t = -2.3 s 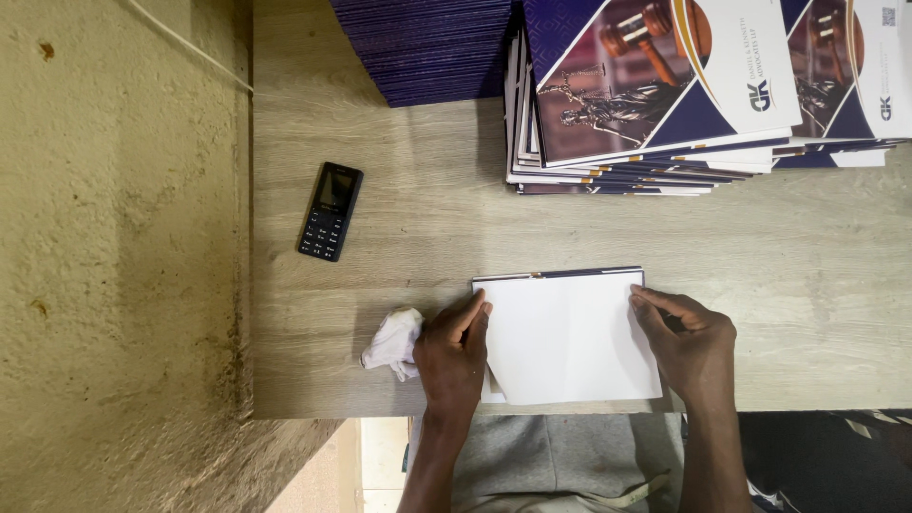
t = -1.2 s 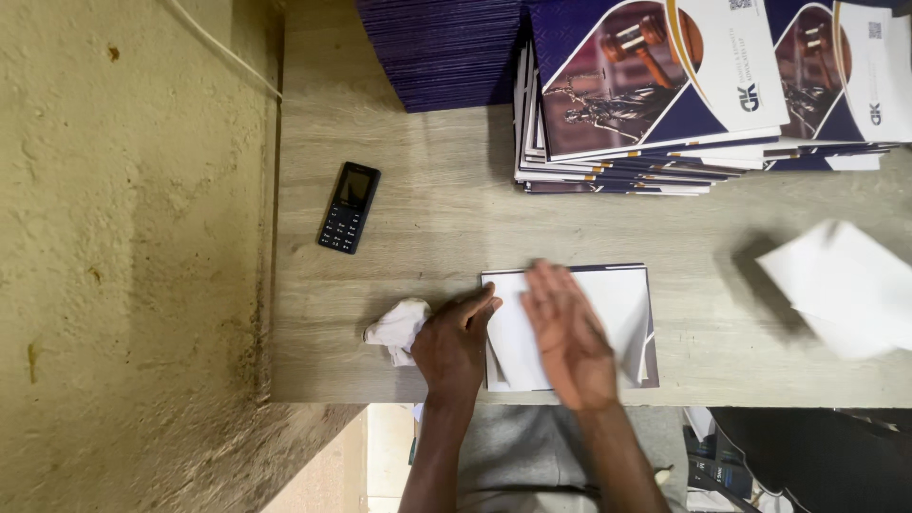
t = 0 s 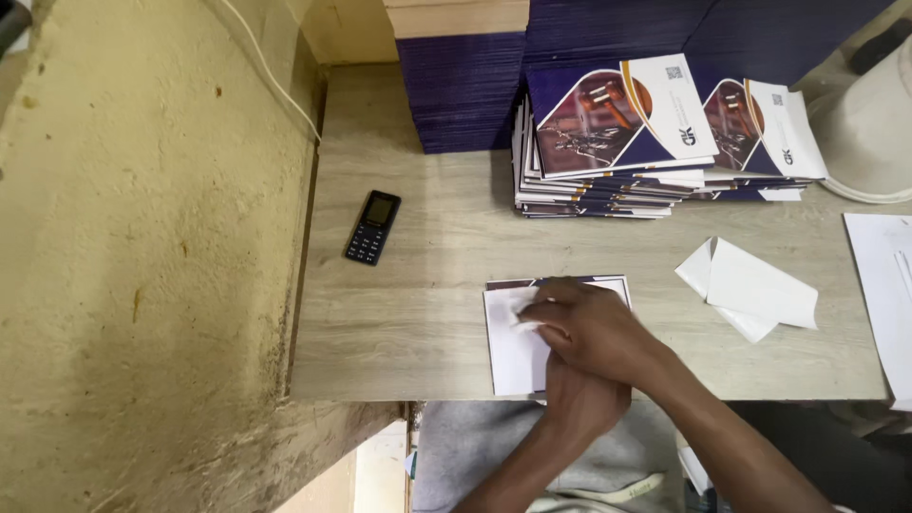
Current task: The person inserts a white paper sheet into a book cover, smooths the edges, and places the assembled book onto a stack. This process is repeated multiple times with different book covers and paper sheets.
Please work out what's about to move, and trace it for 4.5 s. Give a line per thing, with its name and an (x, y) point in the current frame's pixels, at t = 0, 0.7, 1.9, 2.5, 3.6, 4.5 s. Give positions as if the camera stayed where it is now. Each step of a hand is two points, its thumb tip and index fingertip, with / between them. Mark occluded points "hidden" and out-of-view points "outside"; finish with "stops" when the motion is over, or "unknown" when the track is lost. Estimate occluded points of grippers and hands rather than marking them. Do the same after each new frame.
crumpled white cloth: (524, 321) (544, 227) (460, 352) (419, 346) (423, 342) (414, 319)
purple printed book cover: (559, 335) (559, 335) (571, 341) (666, 323) (770, 139) (751, 137)
white paper sheet: (556, 339) (563, 336) (570, 344) (666, 323) (769, 139) (751, 137)
white paper sheet: (750, 288) (750, 288) (750, 288) (750, 288) (750, 288) (717, 302)
left hand: (614, 368)/(617, 343) (566, 338)/(542, 295) (444, 348)/(454, 336) (414, 342)/(413, 335) (419, 338)/(416, 332) (598, 357)/(632, 348)
right hand: (544, 336)/(523, 326) (540, 247)/(539, 230) (539, 411)/(537, 360) (743, 378)/(718, 336) (759, 186)/(741, 163) (736, 330)/(737, 285)

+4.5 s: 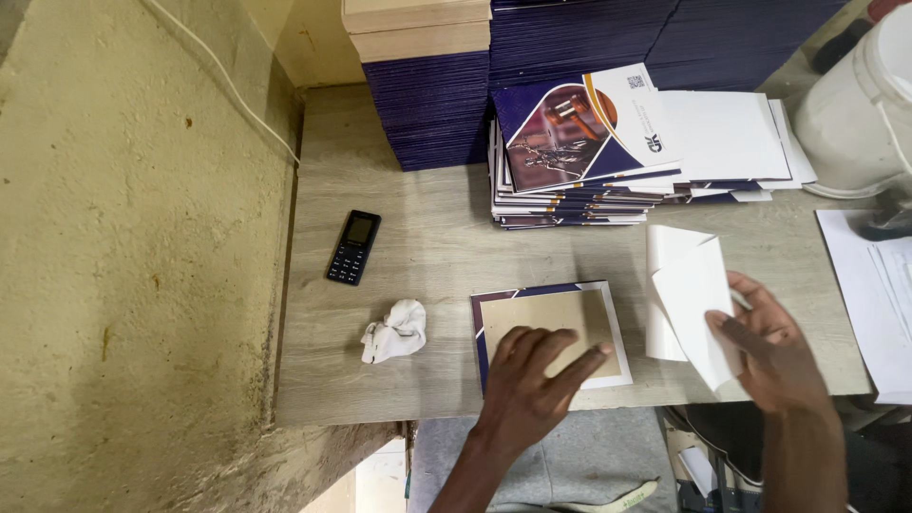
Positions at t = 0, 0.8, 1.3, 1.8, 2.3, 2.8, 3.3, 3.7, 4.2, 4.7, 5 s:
crumpled white cloth: (395, 332) (395, 332) (395, 332) (395, 332) (395, 332) (395, 332) (395, 332) (395, 332) (395, 332) (350, 336) (574, 285)
white paper sheet: (693, 304) (576, 353) (554, 362) (549, 327) (546, 323) (546, 323) (545, 322) (549, 321) (548, 332) (522, 335) (522, 335)
left hand: (577, 364)/(607, 355) (557, 358)/(577, 342) (479, 358)/(460, 343) (482, 337)/(493, 313) (487, 328)/(488, 311) (485, 323)/(483, 309) (485, 325)/(484, 314) (487, 328)/(483, 317) (488, 331)/(481, 319) (383, 346)/(376, 332) (561, 419)/(572, 388)
right hand: (716, 330)/(715, 284) (590, 392)/(585, 408) (637, 353)/(650, 341) (618, 323)/(608, 299) (617, 319)/(607, 297) (615, 319)/(606, 299) (611, 315)/(606, 297) (544, 317)/(529, 283) (570, 385)/(545, 342) (563, 464)/(533, 456) (603, 310)/(606, 290)

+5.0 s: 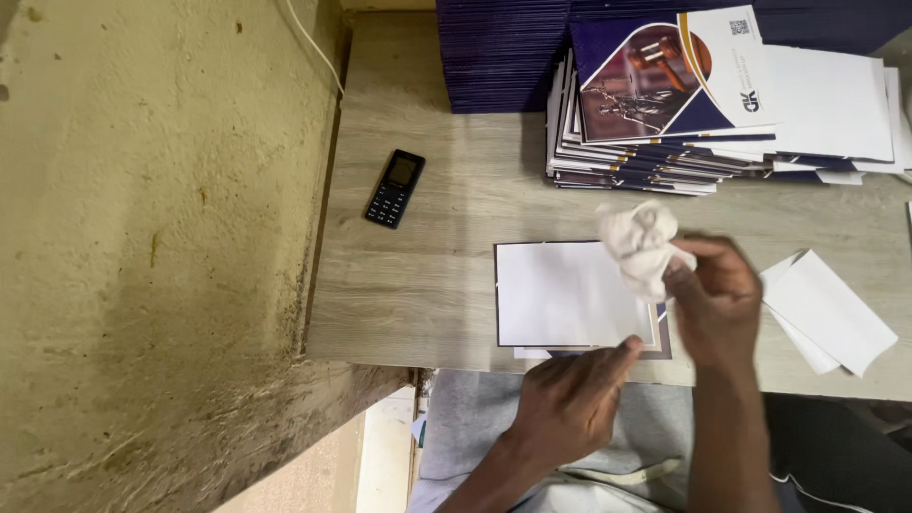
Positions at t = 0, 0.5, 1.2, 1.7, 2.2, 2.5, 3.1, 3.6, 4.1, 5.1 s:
crumpled white cloth: (643, 245) (508, 279) (565, 257) (657, 320) (721, 374) (524, 324) (440, 297) (404, 260) (412, 277) (412, 277)
purple printed book cover: (573, 294) (576, 278) (569, 294) (594, 330) (602, 331) (603, 330) (603, 360) (908, 222) (839, 99) (839, 99)
white paper sheet: (573, 294) (575, 274) (569, 295) (594, 329) (610, 332) (606, 331) (605, 360) hidden hidden hidden
purple printed book cover: (658, 335) (658, 335) (658, 335) (658, 335) (658, 335) (658, 335) (658, 335) (658, 335) (658, 335) (613, 307)
white paper sheet: (826, 312) (826, 312) (826, 312) (826, 312) (826, 312) (826, 312) (826, 312) (826, 312) (826, 312) (813, 327)
left hand: (612, 380)/(635, 349) (628, 325)/(608, 290) (549, 286)/(527, 241) (559, 291)/(543, 243) (627, 333)/(610, 273) (513, 310)/(523, 296) (432, 293)/(440, 284) (425, 308)/(443, 261) (519, 318)/(511, 296) (594, 321)/(599, 305)
right hand: (673, 274)/(678, 254) (491, 282)/(494, 284) (546, 256)/(568, 259) (657, 321)/(673, 316) (725, 375)/(735, 383) (592, 366)/(556, 351) (602, 421)/(587, 388) outside (790, 234)/(763, 251) (822, 316)/(848, 319)

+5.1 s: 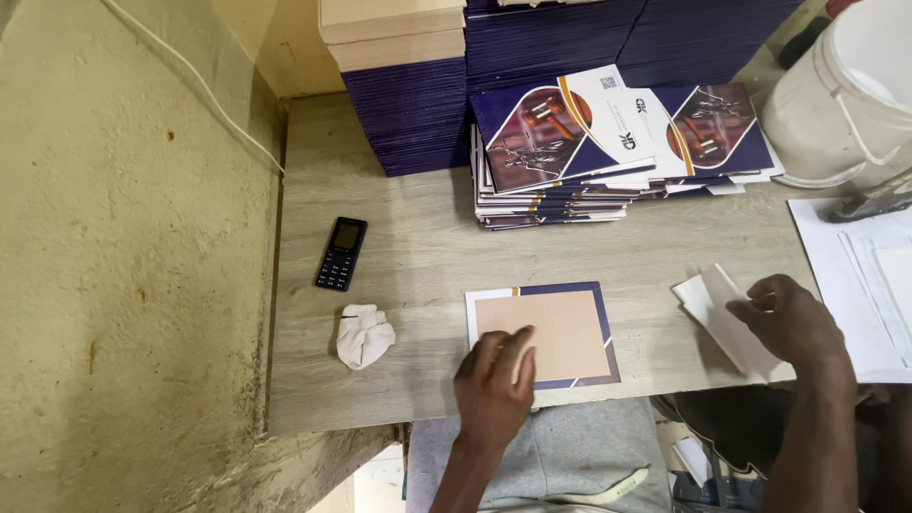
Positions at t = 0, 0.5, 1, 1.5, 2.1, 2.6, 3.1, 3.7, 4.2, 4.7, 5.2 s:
crumpled white cloth: (365, 336) (365, 336) (365, 336) (365, 336) (365, 336) (365, 336) (365, 336) (365, 336) (350, 326) (518, 288) (480, 400)
white paper sheet: (730, 322) (604, 329) (586, 372) (537, 327) (537, 328) (537, 329) (536, 329) (538, 334) stops
left hand: (532, 352)/(531, 337) (587, 338)/(609, 342) (506, 356)/(525, 357) (477, 330)/(485, 316) (479, 329)/(484, 312) (479, 327)/(478, 312) (483, 332)/(480, 320) (483, 336)/(478, 321) (377, 338)/(328, 323) (588, 355)/(583, 333) (605, 346)/(581, 313)
right hand: (733, 311)/(756, 310) (629, 344)/(646, 293) (631, 407)/(645, 373) (606, 324)/(597, 304) (608, 322)/(597, 303) (609, 322)/(597, 302) (675, 302)/(679, 297) (661, 357)/(649, 328) (512, 440)/(484, 439) (515, 318)/(509, 289) (498, 400)/(528, 312)

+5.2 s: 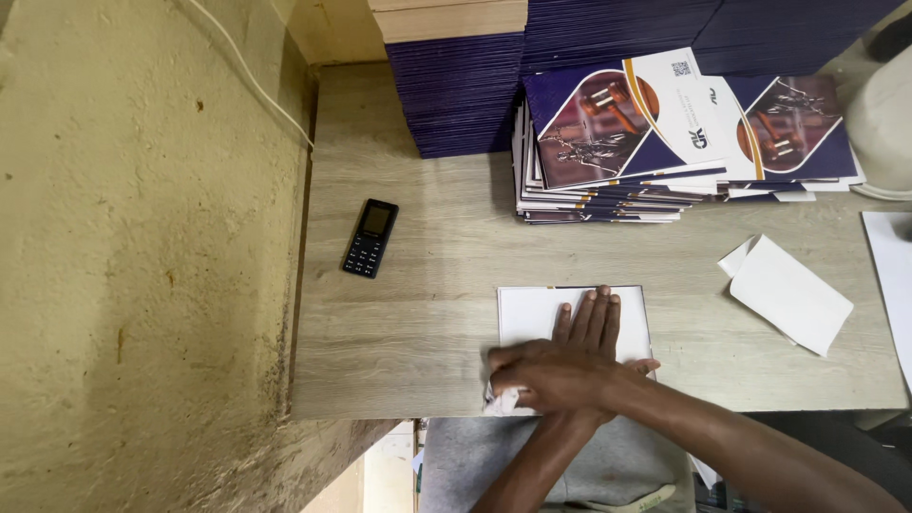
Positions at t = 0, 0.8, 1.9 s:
crumpled white cloth: (503, 399) (630, 314) (431, 355)
purple printed book cover: (574, 345) (574, 345) (664, 384)
white paper sheet: (574, 345) (574, 345) (662, 381)
left hand: (649, 364)/(624, 324) (556, 330)/(532, 288) (425, 354)/(425, 339)
right hand: (521, 400)/(562, 313) (639, 341)/(639, 324) (697, 434)/(695, 405)

